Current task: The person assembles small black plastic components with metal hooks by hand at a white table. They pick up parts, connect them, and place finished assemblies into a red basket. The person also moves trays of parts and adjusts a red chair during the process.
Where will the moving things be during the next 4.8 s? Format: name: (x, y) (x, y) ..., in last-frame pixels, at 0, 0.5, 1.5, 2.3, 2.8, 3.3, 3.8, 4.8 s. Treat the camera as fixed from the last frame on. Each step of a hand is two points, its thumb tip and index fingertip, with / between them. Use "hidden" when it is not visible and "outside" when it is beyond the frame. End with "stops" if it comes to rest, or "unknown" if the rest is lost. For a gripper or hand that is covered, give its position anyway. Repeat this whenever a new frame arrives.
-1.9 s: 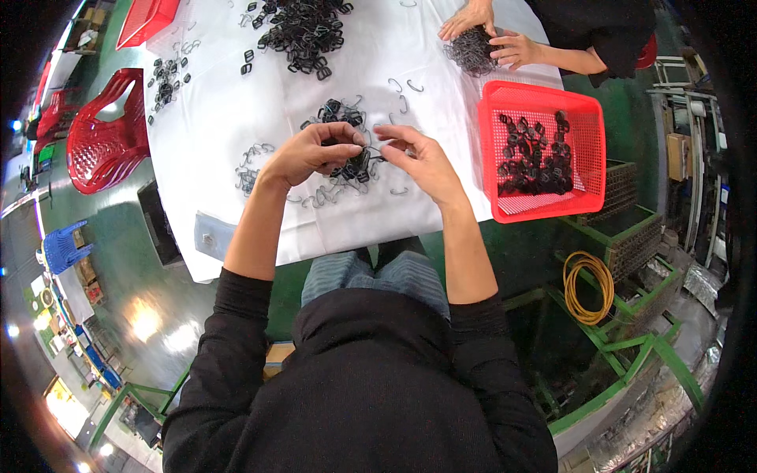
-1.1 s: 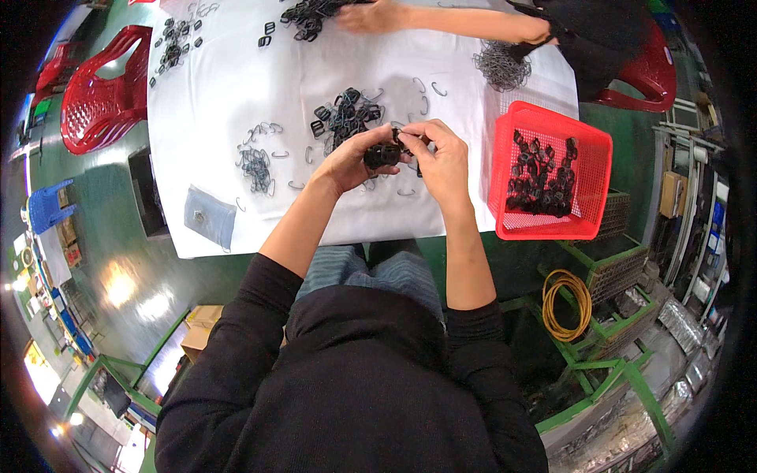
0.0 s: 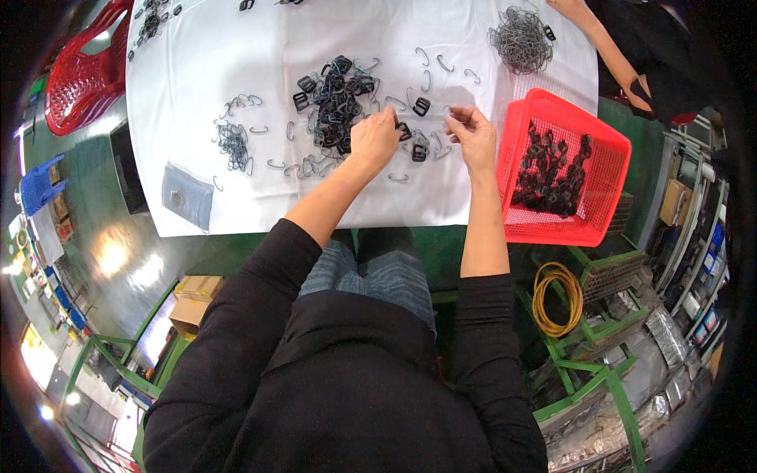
bunch of black plastic buckles: hidden hidden (356, 145) (404, 129) hidden hidden hidden hidden
black plastic buckle: (419, 153) (419, 153) (416, 147) (435, 160) (428, 167) hidden hidden hidden
left hand: (401, 133)/(391, 120) (385, 115)/(371, 108) (365, 119)/(367, 132) (420, 117)/(414, 124) (539, 126)/(530, 104) (318, 117)/(319, 108) (359, 107)/(351, 98) (340, 105)/(329, 106)
right hand: (447, 119)/(449, 109) (414, 107)/(426, 105) (407, 153)/(421, 153) (441, 167)/(436, 171) (434, 173)/(435, 174) (527, 174)/(539, 167) (385, 142)/(392, 128) (408, 140)/(412, 142)

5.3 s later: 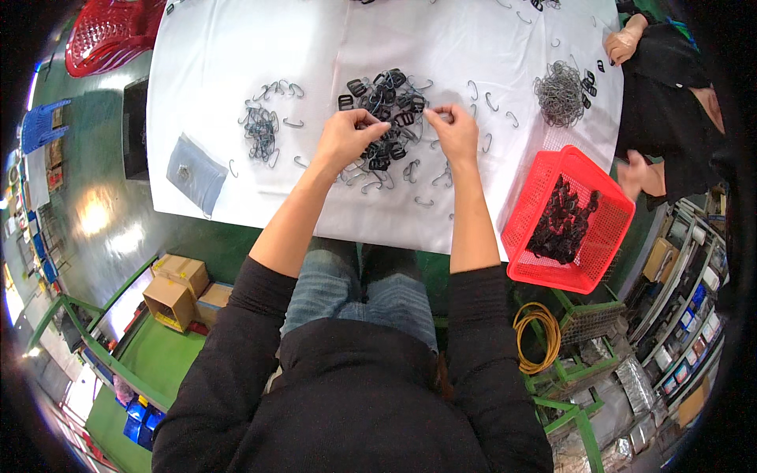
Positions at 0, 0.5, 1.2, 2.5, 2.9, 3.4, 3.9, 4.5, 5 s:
bunch of black plastic buckles: hidden hidden hidden (345, 107) (297, 117) (332, 140) (333, 124) (347, 103) (356, 90)
bunch of black plastic buckles: (444, 116) (443, 110) hidden (443, 164) (414, 106) (439, 141) (450, 167) (447, 171) (423, 97)
left hand: (385, 127)/(375, 129) (368, 127)/(362, 136) (352, 91)/(340, 89) (353, 103)/(341, 97) (305, 98)/(310, 103) (353, 146)/(350, 143) (347, 128)/(344, 125) (367, 97)/(370, 104) (366, 57)/(380, 71)
right hand: (424, 114)/(436, 110) (445, 114)/(449, 113) (400, 124)/(411, 127) (432, 165)/(431, 161) (412, 113)/(425, 111) (441, 149)/(442, 151) (451, 172)/(456, 174) (451, 176)/(455, 178) (405, 95)/(410, 86)

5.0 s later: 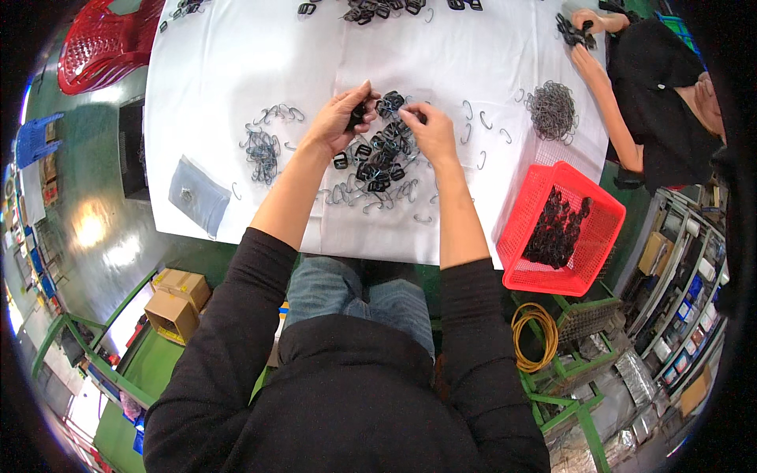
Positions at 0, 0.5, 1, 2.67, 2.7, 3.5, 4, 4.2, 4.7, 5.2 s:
bunch of black plastic buckles: (356, 115) (358, 104) (419, 104) hidden hidden hidden hidden hidden hidden hidden
bunch of black plastic buckles: (420, 117) (446, 143) (463, 173) hidden hidden hidden hidden hidden hidden hidden
bunch of black plastic buckles: hidden hidden hidden hidden hidden hidden (435, 153) (429, 155) (414, 160) (431, 161)
left hand: (365, 82)/(379, 95) (380, 100)/(376, 97) (430, 106)/(417, 102) (579, 232)/(571, 217) (588, 243)/(582, 218) (373, 113)/(370, 108) (376, 126)/(361, 128) (386, 138)/(373, 133) (387, 158)/(390, 142) (357, 132)/(347, 132)
right hand: (402, 116)/(407, 106) (450, 142)/(450, 144) (468, 175)/(471, 177) (563, 244)/(568, 242) (573, 246)/(581, 245) (451, 173)/(448, 173) (423, 155)/(425, 147) (406, 159)/(409, 147) (416, 168)/(419, 153) (436, 167)/(447, 163)

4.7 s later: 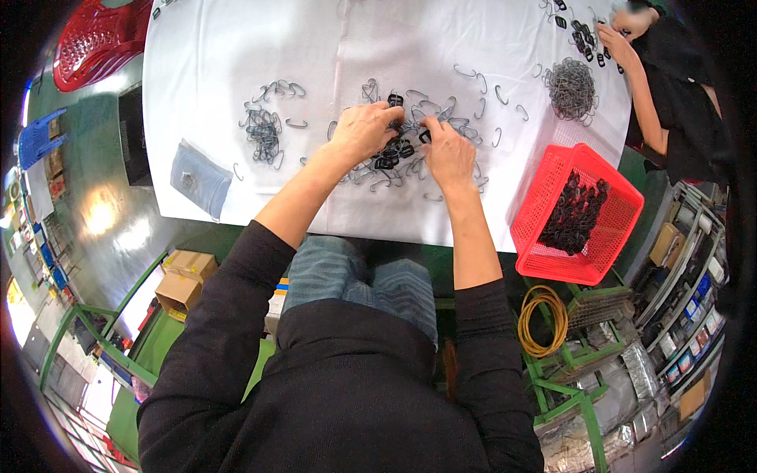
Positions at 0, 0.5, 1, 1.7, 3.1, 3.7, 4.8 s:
bunch of black plastic buckles: (356, 100) (355, 103) (321, 110) (341, 89) (343, 88) (364, 107) (335, 119)
bunch of black plastic buckles: (425, 136) (443, 136) (440, 143) (453, 143) (395, 112) (432, 132) hidden
left hand: (395, 134)/(398, 116) (363, 106)/(352, 107) (325, 76)/(345, 90) (334, 82)/(335, 87) (346, 95)/(331, 92) (367, 108)/(349, 103) (334, 118)/(327, 127)
right hand: (426, 144)/(430, 128) (447, 144)/(459, 139) (448, 144)/(454, 140) (461, 151)/(462, 152) (401, 113)/(406, 110) (442, 136)/(448, 136) (406, 128)/(409, 121)

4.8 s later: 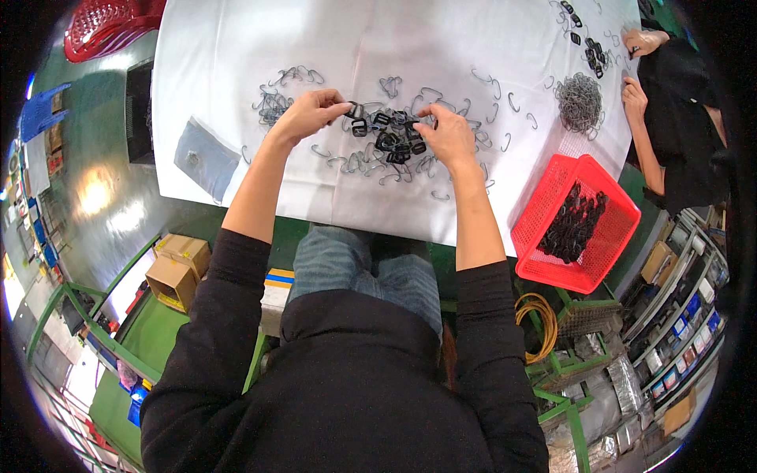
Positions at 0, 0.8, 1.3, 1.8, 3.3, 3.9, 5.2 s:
bunch of black plastic buckles: (351, 110) (341, 127) (325, 135) hidden (346, 114) (338, 140) hidden
bunch of black plastic buckles: hidden (479, 158) (472, 153) (466, 149) (471, 174) hidden hidden
left hand: (351, 108)/(342, 117) (360, 135)/(357, 132) (331, 120)/(344, 121) (400, 124)/(393, 110) (363, 123)/(347, 120) (348, 140)/(354, 134) (440, 145)/(438, 127)
right hand: (419, 125)/(422, 119) (485, 144)/(473, 133) (387, 121)/(394, 114) (470, 149)/(474, 152) (472, 154)/(460, 158) (397, 128)/(406, 128) (485, 173)/(491, 166)

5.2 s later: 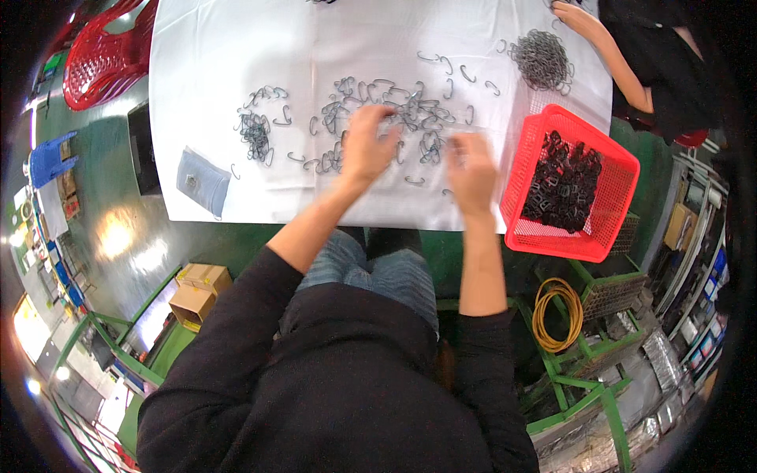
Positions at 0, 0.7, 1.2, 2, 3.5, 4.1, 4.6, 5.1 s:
bunch of black plastic buckles: hidden (327, 119) (356, 152) (317, 140) (334, 140) (375, 134) (366, 126) (471, 129)
bunch of black plastic buckles: hidden hidden hidden (342, 135) (390, 136) (397, 138) (397, 133) (523, 163)
left hand: (398, 129)/(393, 113) (331, 116)/(331, 113) (367, 155)/(359, 152) (315, 139)/(315, 141) (352, 135)/(354, 138) (386, 138)/(386, 128) (383, 125)/(386, 115) (483, 138)/(486, 133)
right hand: (448, 146)/(453, 139) (391, 130)/(396, 124) (380, 135)/(382, 129) (348, 144)/(348, 130) (394, 133)/(402, 132) (407, 140)/(411, 145) (403, 133)/(410, 135) (529, 164)/(532, 170)

